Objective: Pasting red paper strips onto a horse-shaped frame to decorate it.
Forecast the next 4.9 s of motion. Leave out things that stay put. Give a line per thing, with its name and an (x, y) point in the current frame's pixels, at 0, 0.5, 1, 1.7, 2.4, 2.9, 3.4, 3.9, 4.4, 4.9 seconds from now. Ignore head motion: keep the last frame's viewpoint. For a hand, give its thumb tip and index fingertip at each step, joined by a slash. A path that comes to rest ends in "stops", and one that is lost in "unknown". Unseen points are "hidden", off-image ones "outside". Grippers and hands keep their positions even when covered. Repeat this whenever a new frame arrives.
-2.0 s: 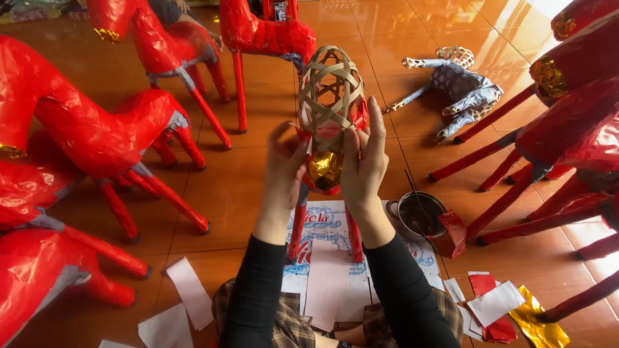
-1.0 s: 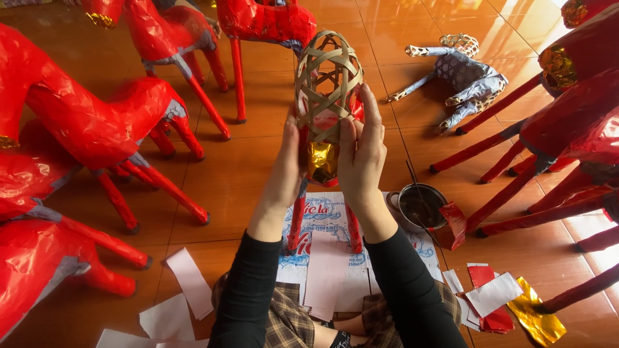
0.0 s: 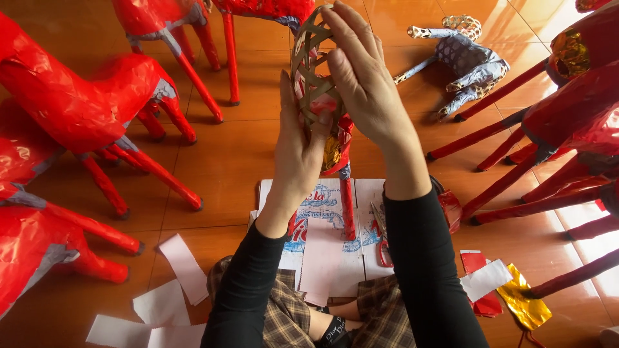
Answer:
red paper horse with exposed woven bamboo head: (327, 121) (331, 116) (331, 116) (321, 97) (284, 156) (277, 145) (276, 154) stops
thin glue brush: (426, 219) (426, 219) (426, 219) (426, 219) (426, 219) (426, 219) (426, 219) (420, 213) (403, 219) (336, 248)
left hand: (324, 110)/(284, 73) (315, 118)/(279, 69) (252, 239)/(248, 239) (249, 243)/(252, 242) (297, 258)/(288, 251) (298, 251)/(288, 246) (313, 282)/(305, 281) (316, 274)/(302, 265) (311, 268)/(305, 267) (317, 276)/(301, 270)
right hand: (333, 53)/(325, 11) (354, 57)/(360, 12) (306, 189)/(317, 174) (306, 168)/(311, 164) (328, 154)/(322, 138) (305, 131)/(304, 122) (346, 204)/(344, 204) (426, 222)/(421, 210) (405, 228)/(402, 226) (349, 263)/(343, 254)

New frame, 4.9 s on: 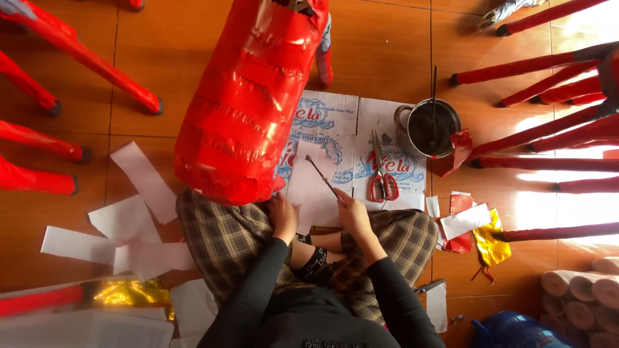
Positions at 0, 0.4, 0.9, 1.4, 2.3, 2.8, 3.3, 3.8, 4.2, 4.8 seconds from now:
thin glue brush: (324, 178) (316, 164) (325, 166) (319, 221) (332, 226) (314, 168) (336, 168) (421, 149) (455, 159) (455, 159)
red paper strip with white back: (309, 189) (307, 188) (307, 184) (307, 181) (308, 183) (309, 188) (312, 185) (322, 177) (348, 167) (288, 59)
left hand: (299, 206)/(282, 198) (294, 207)/(287, 201) (291, 208)/(287, 203) (298, 198)/(297, 197) (300, 200)/(296, 201) (295, 219)/(304, 210) (299, 219)/(304, 214) (322, 181)/(328, 174) (338, 179)/(343, 165) (208, 2)/(218, 2)
right hand: (338, 200)/(332, 189) (330, 193)/(325, 177) (339, 200)/(335, 180) (340, 249)/(332, 238) (347, 255)/(343, 245) (321, 202)/(320, 181) (340, 203)/(340, 183) (428, 158)/(417, 150) (358, 159)/(357, 154) (377, 22)/(353, 37)

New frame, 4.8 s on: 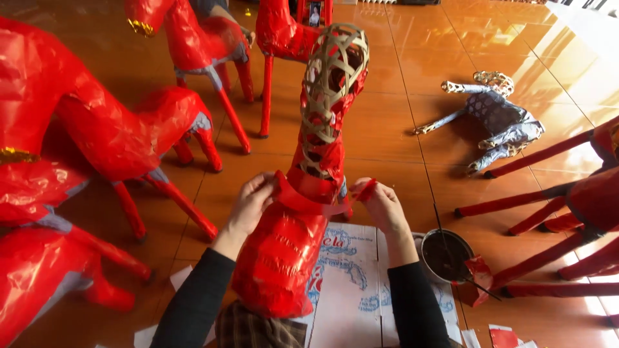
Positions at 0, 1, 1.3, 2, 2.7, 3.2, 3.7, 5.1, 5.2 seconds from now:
red paper strip with white back: (319, 204) (318, 170) (316, 175) (313, 172) (316, 173) (316, 172) hidden hidden hidden
creased red paper strip with white back: (477, 279) (477, 279) (477, 279) (477, 279) (477, 279) (477, 279) (477, 279) (439, 298) (398, 303)
left hand: (279, 179)/(284, 178) (296, 138)/(299, 150) (297, 138)/(305, 146) (296, 129)/(305, 136) (302, 129)/(309, 138) (254, 153)/(266, 142) outside (359, 344)/(363, 336) (360, 327)/(363, 316)
right hand: (372, 182)/(359, 191) (345, 168)/(340, 173) (346, 172)/(351, 157) (341, 177)/(343, 157) (342, 178)/(346, 156) (368, 253)/(369, 244) (369, 318)/(368, 310) (446, 320)/(456, 307) (409, 313)/(423, 296)

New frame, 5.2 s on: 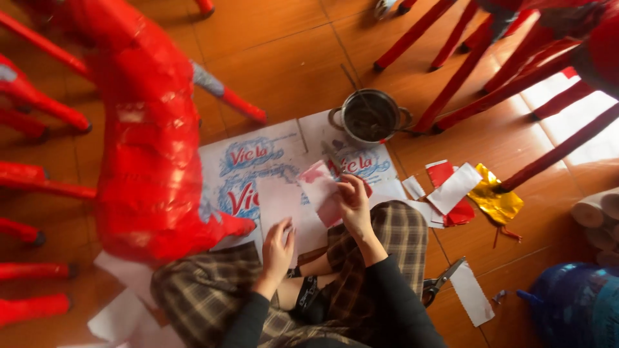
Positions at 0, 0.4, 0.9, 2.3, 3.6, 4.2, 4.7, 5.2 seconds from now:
thin glue brush: (397, 130) (397, 130) (374, 134) (372, 185) hidden (366, 141) stops
creased red paper strip with white back: (321, 191) (287, 201) (282, 190) (250, 184) (179, 135) (108, 47) (119, 52) (115, 40)
left hand: (292, 231)/(291, 219) (289, 208)/(291, 197) (281, 193)/(277, 178) (224, 186)/(237, 175) (98, 184)/(100, 177) outside/(5, 26) outside/(16, 36) outside/(47, 13)
right hand: (334, 197)/(342, 174) (297, 208)/(296, 183) (385, 152)/(374, 136) (373, 202)/(366, 182) (220, 112)/(216, 117) (137, 9)/(140, 24) (159, 27)/(148, 35) outside/(109, 13)

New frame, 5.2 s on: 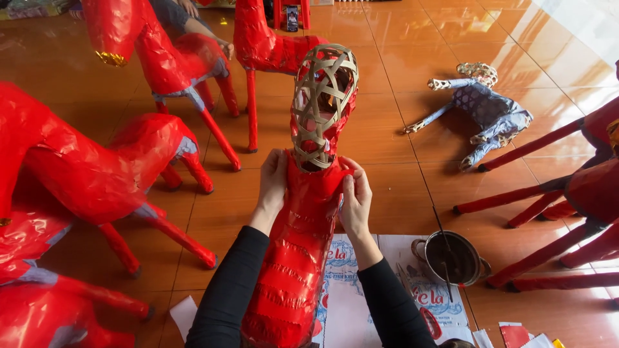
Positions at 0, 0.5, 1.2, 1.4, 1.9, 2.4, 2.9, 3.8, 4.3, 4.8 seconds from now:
short red paper strip with white back: (538, 342) (538, 342) (538, 342) (538, 342) (538, 342) (538, 342) (538, 342) (538, 342) (538, 342) outside
left hand: (282, 150)/(290, 163) (298, 142)/(308, 153) (274, 156)/(300, 140) (272, 156)/(302, 142) (323, 203)/(289, 149) (322, 204)/(287, 154) (255, 164)/(278, 144) (253, 200)/(269, 175) outside outside/(393, 347)
right hand: (345, 174)/(336, 180) (343, 166)/(337, 146) (345, 157)/(338, 134) (342, 156)/(331, 140) (305, 177)/(344, 141) (309, 174)/(346, 143) (367, 181)/(362, 155) (386, 246)/(379, 235) outside outside

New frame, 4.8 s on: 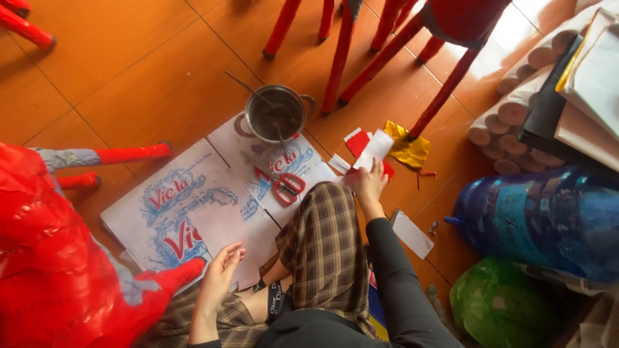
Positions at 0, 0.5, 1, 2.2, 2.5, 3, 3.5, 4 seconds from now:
thin glue brush: (281, 142) (281, 142) (281, 147) (216, 238) (243, 272) (241, 252) (210, 237) (210, 240)
short red paper strip with white back: (373, 153) (232, 248) (222, 231) (222, 246) (225, 240) stops
left hand: (239, 253)/(243, 244) (233, 252)/(226, 247) (224, 250)/(218, 237) (217, 252)/(225, 251) (225, 255)/(231, 253) (220, 255)/(228, 253) (223, 256)/(228, 254) (233, 271)/(238, 256)
right hand: (347, 182)/(358, 175) (242, 273)/(245, 269) (289, 163)/(288, 154) (246, 249)/(236, 241) (267, 279)/(264, 275) (270, 263)/(265, 255) (243, 249)/(229, 239) (238, 248)/(224, 243)

